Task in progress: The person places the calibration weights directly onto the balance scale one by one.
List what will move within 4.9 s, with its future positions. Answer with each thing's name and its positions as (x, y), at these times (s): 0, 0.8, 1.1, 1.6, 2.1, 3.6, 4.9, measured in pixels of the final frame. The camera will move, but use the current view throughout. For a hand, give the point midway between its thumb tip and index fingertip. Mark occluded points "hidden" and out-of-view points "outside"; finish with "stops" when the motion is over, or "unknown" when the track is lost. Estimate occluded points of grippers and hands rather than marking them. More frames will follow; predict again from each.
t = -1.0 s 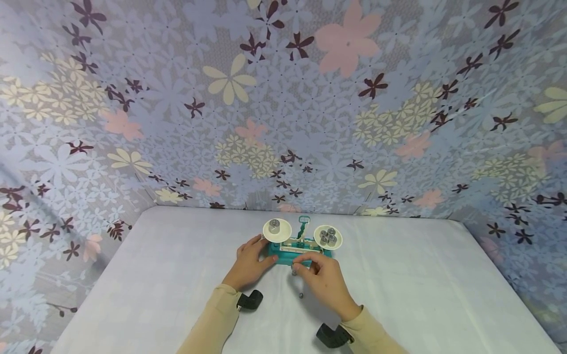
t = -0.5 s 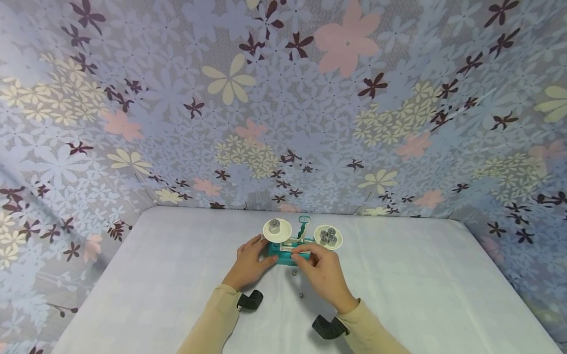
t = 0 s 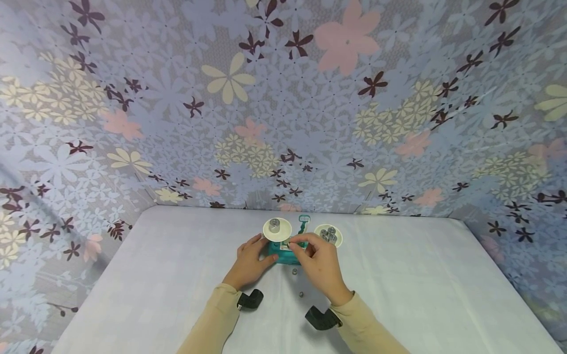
medium steel calibration weight: (290, 245) (287, 235) (285, 232) (284, 228) stops
right hand: (297, 242) (293, 232) (292, 228) (290, 225) (288, 225) (289, 227) (299, 252)

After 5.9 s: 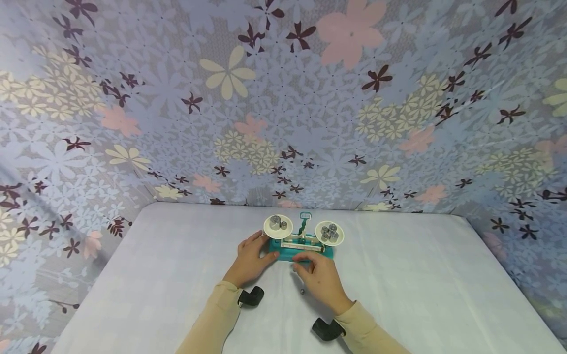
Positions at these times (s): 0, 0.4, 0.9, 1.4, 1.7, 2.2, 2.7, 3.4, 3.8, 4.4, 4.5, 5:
small steel calibration weight: (294, 268) (294, 268) (294, 268) (294, 268) (294, 268) (293, 269) (292, 264) (295, 273) (293, 276) (289, 267) (288, 264) (284, 254)
right hand: (300, 261) (299, 263) (299, 266) (301, 267) (303, 270) (300, 266) (299, 262) (303, 268) (300, 273) (295, 264) (294, 262) (290, 252)

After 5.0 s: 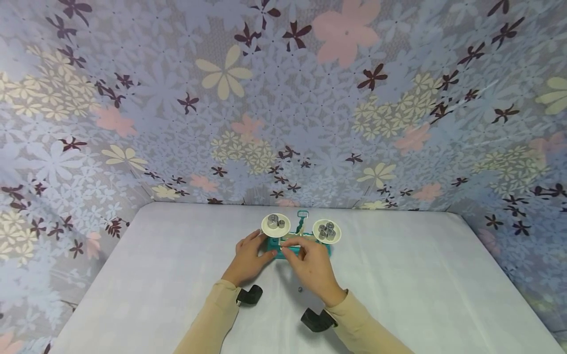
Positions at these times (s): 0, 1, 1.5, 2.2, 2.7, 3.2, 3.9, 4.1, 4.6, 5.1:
small steel calibration weight: (282, 248) (275, 236) (272, 232) stops
right hand: (288, 245) (283, 233) (279, 229) (276, 227) (276, 226) (279, 226) (292, 233) (295, 239) (299, 256) (303, 266)

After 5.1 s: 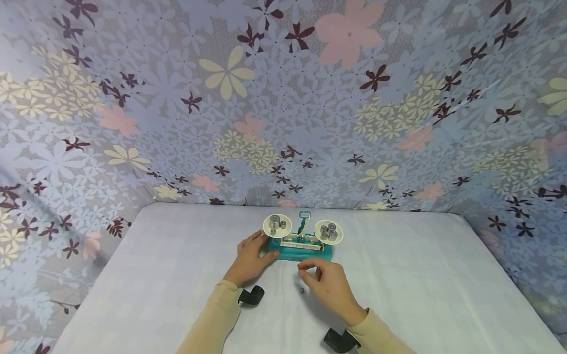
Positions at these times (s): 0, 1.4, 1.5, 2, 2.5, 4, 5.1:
tiny steel calibration weight: (302, 290) (302, 290) (302, 290) (302, 290) (301, 289) (289, 273) (283, 247)
right hand: (305, 267) (309, 288) (309, 288) (308, 288) (307, 288) (295, 270) (289, 246)

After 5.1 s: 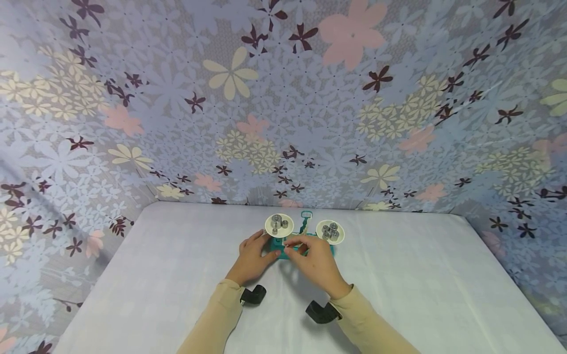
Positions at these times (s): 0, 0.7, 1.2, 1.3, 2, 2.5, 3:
tiny steel calibration weight: (285, 247) (284, 235) (284, 231) (284, 230) (284, 230) (283, 230) hidden
right hand: (291, 246) (291, 234) (290, 229) stops

